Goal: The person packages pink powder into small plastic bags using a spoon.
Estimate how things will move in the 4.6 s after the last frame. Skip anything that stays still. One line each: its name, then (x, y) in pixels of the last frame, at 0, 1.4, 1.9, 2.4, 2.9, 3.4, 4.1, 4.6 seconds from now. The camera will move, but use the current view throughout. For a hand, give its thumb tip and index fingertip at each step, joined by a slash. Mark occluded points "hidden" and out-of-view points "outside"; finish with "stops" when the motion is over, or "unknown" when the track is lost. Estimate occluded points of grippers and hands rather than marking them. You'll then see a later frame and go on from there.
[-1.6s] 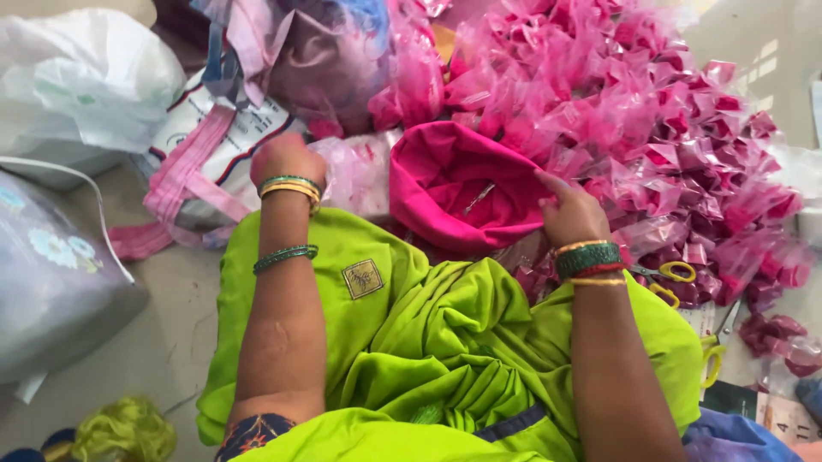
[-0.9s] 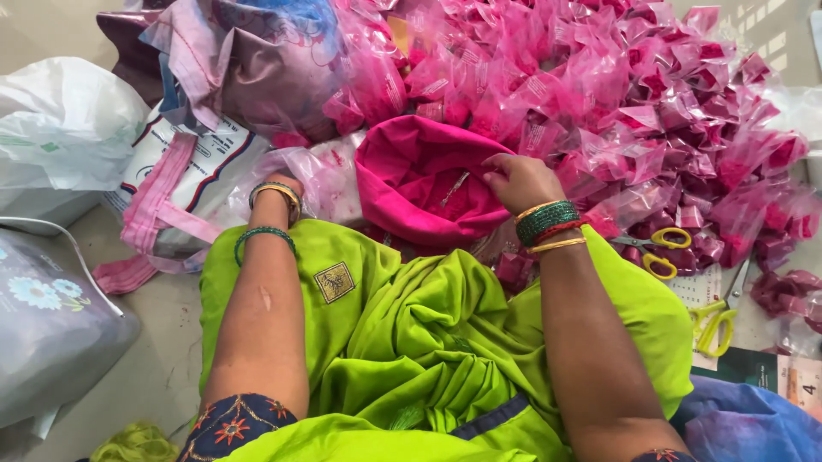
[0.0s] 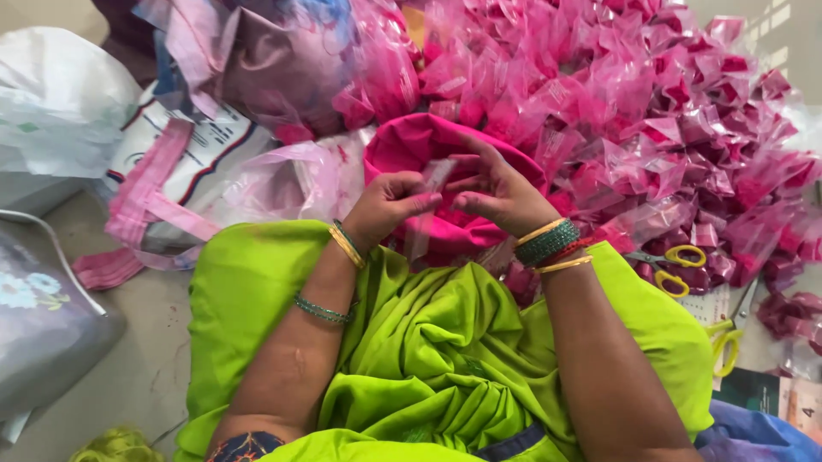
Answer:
small clear plastic bag: (426, 205) (432, 201) (436, 203) (447, 155) (402, 187) (398, 181) (392, 188) (397, 195)
left hand: (433, 194)/(422, 203) (437, 204)/(430, 204) (436, 190)/(428, 195) (455, 185)/(432, 169) (380, 159)/(387, 150) (383, 158)/(369, 135) (380, 162)/(391, 156) (380, 163)/(388, 164)
right hand: (460, 198)/(460, 136) (448, 208)/(430, 188) (447, 243)/(447, 227) (448, 222)/(437, 183) (433, 240)/(406, 205) (503, 196)/(487, 181) (499, 198)/(486, 181) (508, 182)/(505, 172)

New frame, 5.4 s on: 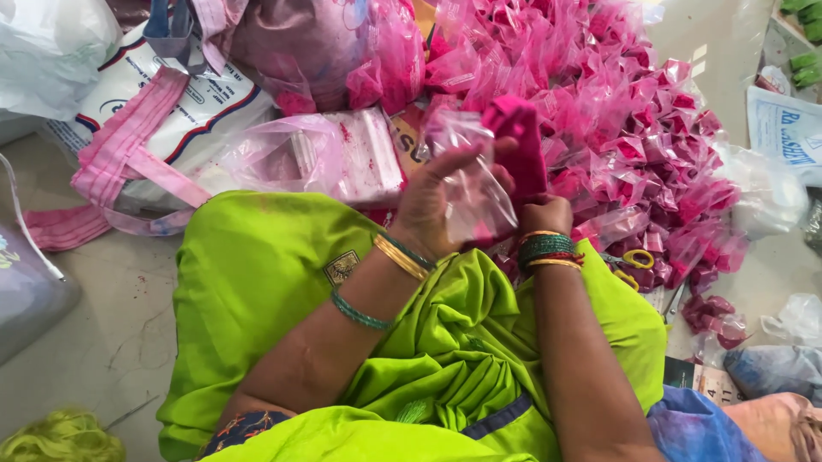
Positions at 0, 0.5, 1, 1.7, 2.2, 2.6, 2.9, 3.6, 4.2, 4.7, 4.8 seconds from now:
magenta cloth bag of powder: (516, 157) (535, 146) (459, 144) (449, 154) (449, 154) (449, 154) (449, 154) (495, 135) (474, 140) (443, 149) (443, 149)
small metal spoon: hidden hidden (485, 182) (511, 167) (455, 157) (482, 186) (462, 202) (478, 189) (490, 179) (481, 183) (484, 180)
small clear plastic bag: (470, 180) (519, 198) (413, 133) (407, 157) (396, 151) (391, 162) (395, 169) (454, 182) (422, 163) (409, 143) (406, 144)
left hand: (470, 148)/(499, 140) (527, 180)/(551, 167) (403, 105)/(394, 87) (377, 126)/(392, 127) (359, 124)/(388, 126) (372, 132)/(375, 137) (385, 138)/(381, 141) (438, 143)/(458, 143) (397, 129)/(417, 126) (376, 115)/(411, 113) (371, 119)/(408, 118)
right hand: (522, 200)/(524, 200) (502, 188)/(513, 185) (519, 187)/(512, 179) (549, 176)/(542, 168) (480, 192)/(460, 169) (511, 180)/(505, 171) (495, 196)/(488, 191) (508, 190)/(503, 187) (506, 183)/(508, 174) (517, 193)/(516, 184) (522, 191)/(521, 182)

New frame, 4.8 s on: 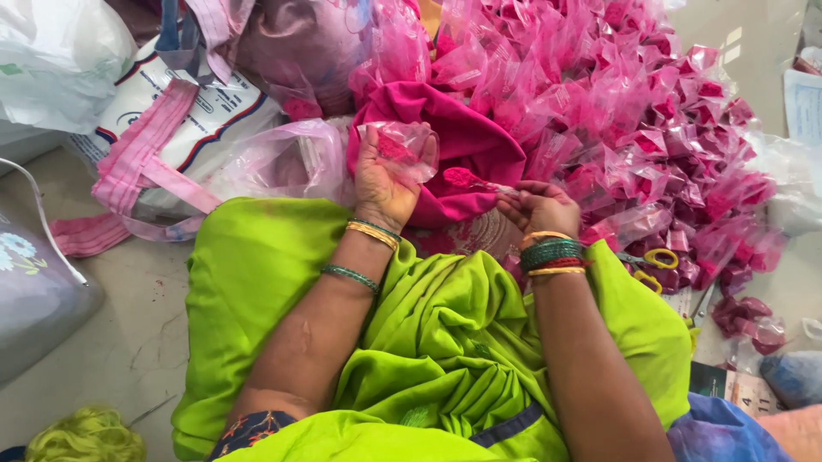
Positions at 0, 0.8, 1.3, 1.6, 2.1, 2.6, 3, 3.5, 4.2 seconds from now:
magenta cloth bag of powder: (441, 151) (441, 151) (441, 151) (441, 151) (441, 151) (441, 151) (441, 151) (441, 151) (457, 153)
small metal spoon: (482, 184) (408, 154) (493, 158) (466, 195) (468, 190) stops
small clear plastic bag: (402, 149) (391, 147) (390, 155) (383, 163) (435, 188) (465, 212) (459, 240) (466, 242) (469, 238)
left hand: (365, 125)/(404, 122) (363, 139)/(395, 128) (364, 138)/(405, 134) (362, 146)/(399, 144) (421, 171)/(445, 176) (481, 233)/(464, 179) (441, 225)/(438, 217) (452, 233)/(451, 221) (410, 146)/(376, 97)
right hand: (525, 193)/(524, 184) (454, 187)/(434, 163) (527, 169)/(521, 158) (503, 191)/(507, 173) (469, 182)/(470, 166) (479, 216)/(474, 199) (474, 231)/(473, 210) (472, 222)/(479, 203) (499, 192)/(524, 175)

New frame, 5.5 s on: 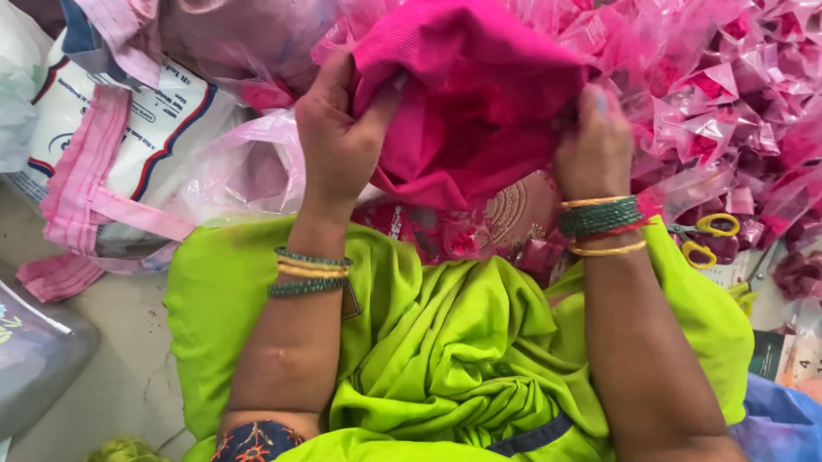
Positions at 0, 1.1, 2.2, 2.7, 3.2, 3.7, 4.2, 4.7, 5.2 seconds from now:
magenta cloth bag of powder: (465, 103) (531, 128) (449, 124) (449, 124) (449, 124) (449, 124) (449, 124) (460, 134) (510, 156)
small metal spoon: hidden hidden (502, 150) (513, 141) (524, 133) (494, 162) (484, 157) (499, 160) (503, 153)
small clear plastic bag: (462, 239) (462, 239) (484, 235) (446, 188) (449, 161) (441, 160) (469, 228) stops
left hand: (401, 91)/(392, 55) (488, 132)/(494, 87) (478, 245)/(476, 215) (429, 176)/(420, 163) (433, 140)/(420, 136) (422, 138)/(415, 132) (468, 221)/(470, 215) (456, 88)/(468, 69) (502, 140)/(503, 129)
right hand: (579, 118)/(584, 103) (542, 153)/(540, 140) (546, 156)/(545, 147) (569, 151)/(566, 145) (605, 142)/(599, 136) (546, 189)/(525, 172) (530, 151)/(527, 145) (540, 154)/(538, 148) (530, 153)/(524, 156)

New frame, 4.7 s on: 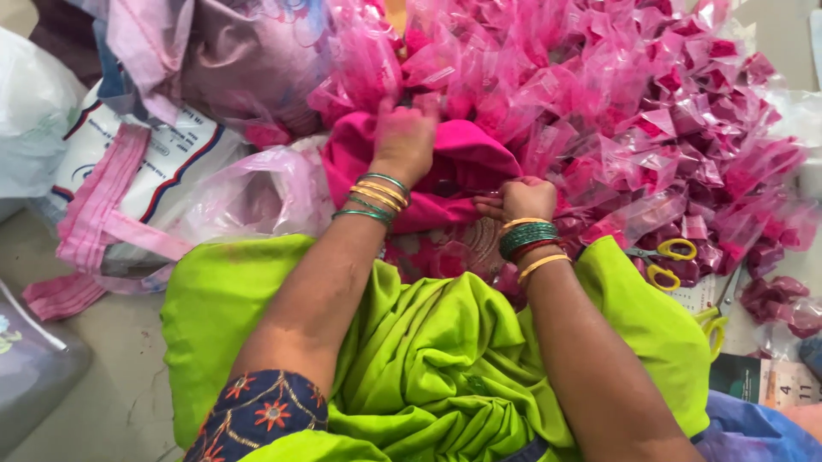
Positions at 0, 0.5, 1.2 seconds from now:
magenta cloth bag of powder: (430, 169) (474, 186) (429, 164)
small metal spoon: (470, 191) (472, 184) (476, 171)
left hand: (426, 130)/(435, 114) (467, 172)/(467, 163) (457, 267)/(459, 220)

